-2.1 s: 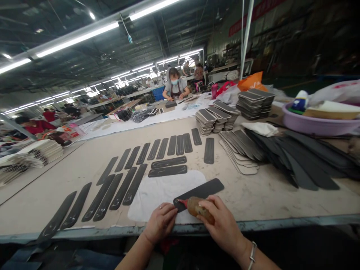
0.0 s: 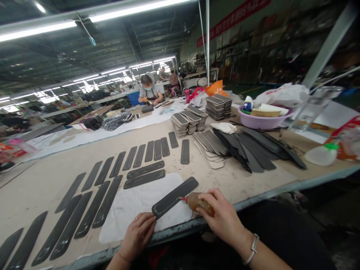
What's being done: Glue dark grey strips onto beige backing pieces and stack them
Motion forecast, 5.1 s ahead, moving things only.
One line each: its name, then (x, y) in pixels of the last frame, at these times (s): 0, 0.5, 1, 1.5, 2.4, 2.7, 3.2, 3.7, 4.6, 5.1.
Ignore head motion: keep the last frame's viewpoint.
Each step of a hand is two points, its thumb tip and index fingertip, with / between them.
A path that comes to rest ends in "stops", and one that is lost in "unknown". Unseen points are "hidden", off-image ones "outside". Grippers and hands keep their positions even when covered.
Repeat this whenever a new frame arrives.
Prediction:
amber glue bottle with red nozzle: (199, 202) (191, 204) (212, 190) (215, 190) (220, 184) (219, 183) (218, 183) (234, 175) hidden hidden
dark grey strip: (175, 197) (175, 197) (175, 197) (175, 197) (161, 193) (149, 190) (139, 195) (144, 192) stops
left hand: (152, 224)/(159, 218) (153, 224)/(158, 218) (153, 223)/(158, 218) (153, 222)/(157, 218) (135, 209)/(140, 209) (123, 206)/(127, 208) (114, 206)/(120, 210) (140, 179)/(141, 178) (251, 169)/(250, 170) (231, 167)/(228, 167)
right hand: (204, 209)/(198, 199) (195, 212)/(191, 201) (214, 194)/(213, 183) (217, 193)/(216, 183) (222, 185)/(225, 176) (220, 185)/(225, 176) (222, 184)/(226, 175) (242, 175)/(243, 168) unknown

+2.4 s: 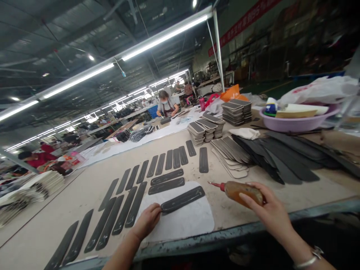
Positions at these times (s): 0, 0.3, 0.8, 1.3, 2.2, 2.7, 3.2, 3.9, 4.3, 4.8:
amber glue bottle with red nozzle: (242, 194) (241, 192) (240, 193) (257, 184) hidden hidden outside outside outside outside
dark grey strip: (182, 200) (171, 196) (162, 201) stops
left hand: (160, 213)/(164, 214) (149, 209)/(152, 212) (142, 209)/(146, 213) (163, 185)/(163, 184) (280, 178)/(280, 180) (256, 176)/(252, 176) (272, 157)/(271, 160) unknown
right hand: (244, 194)/(248, 185) (242, 195)/(247, 185) (244, 193)/(248, 184) (267, 185)/(268, 177) unknown

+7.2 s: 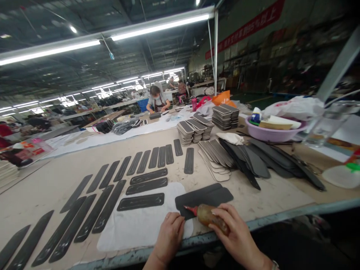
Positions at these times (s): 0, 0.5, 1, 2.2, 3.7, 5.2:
amber glue bottle with red nozzle: (211, 217) (230, 211) (251, 204) (240, 215) (252, 204) (257, 200)
left hand: (183, 222)/(187, 222) (183, 222)/(187, 220) (183, 221)/(186, 218) (183, 222)/(186, 218) (184, 222)/(186, 217) (177, 213)/(178, 217)
right hand: (216, 224)/(213, 213) (234, 217)/(232, 206) (254, 209)/(255, 199) (242, 220)/(241, 207) (253, 207)/(254, 196) (264, 203)/(267, 193)

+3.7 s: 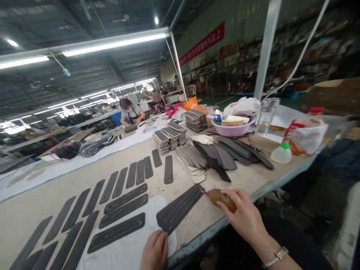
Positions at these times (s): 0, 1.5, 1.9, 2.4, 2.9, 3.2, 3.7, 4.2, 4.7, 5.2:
amber glue bottle with red nozzle: (221, 200) (223, 195) (218, 197) (215, 197) (221, 193) (223, 192) (221, 193) (219, 194) (217, 191) (224, 188)
dark grey strip: (182, 209) (183, 207) (174, 234) (185, 203) (187, 215) (180, 244) (116, 261) (112, 261) (116, 255) (116, 255)
dark grey strip: hidden (192, 224) (192, 224) (192, 224) (192, 224) (192, 224) (192, 224) (192, 224) (192, 224) (199, 212)
left hand: (165, 239)/(167, 233) (154, 233)/(155, 237) (136, 254)/(137, 258) (167, 222)/(168, 225) (153, 243)/(156, 248) (134, 258)/(136, 262) outside outside (125, 258)/(127, 248) (190, 229)/(180, 201)
right hand: (222, 202)/(222, 191) (228, 196)/(230, 186) (226, 197)/(224, 191) (224, 196)/(214, 195) (228, 191)/(224, 189) (229, 191)/(225, 188) unknown

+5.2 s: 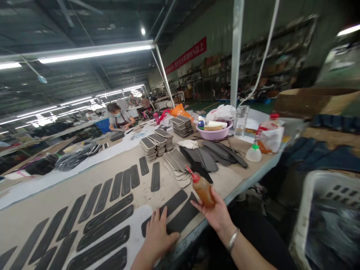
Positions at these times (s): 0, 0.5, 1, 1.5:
amber glue bottle with red nozzle: (203, 190) (233, 174) (235, 168) (236, 164)
dark grey strip: (167, 209) (180, 211) (180, 201) (180, 191)
dark grey strip: (182, 216) (189, 214) (191, 203) (193, 190)
left hand: (175, 235)/(165, 208) (169, 231)/(167, 218) unknown
right hand: (211, 189)/(206, 189) (240, 179)/(232, 174) unknown

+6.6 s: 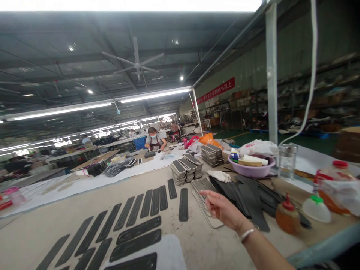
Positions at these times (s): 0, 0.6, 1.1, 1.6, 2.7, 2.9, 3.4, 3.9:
beige backing piece: hidden hidden (242, 224) (205, 261) (201, 268) stops
dark grey strip: (146, 203) (146, 203) (146, 203) (146, 203) (146, 203) (147, 202) (149, 195) (183, 259)
right hand: (206, 200)/(201, 196) (243, 227)/(240, 217) (252, 218)/(248, 214) (223, 240)/(220, 236) (207, 239)/(201, 233) (206, 238)/(200, 233) (207, 228)/(203, 223) (217, 232)/(213, 239)

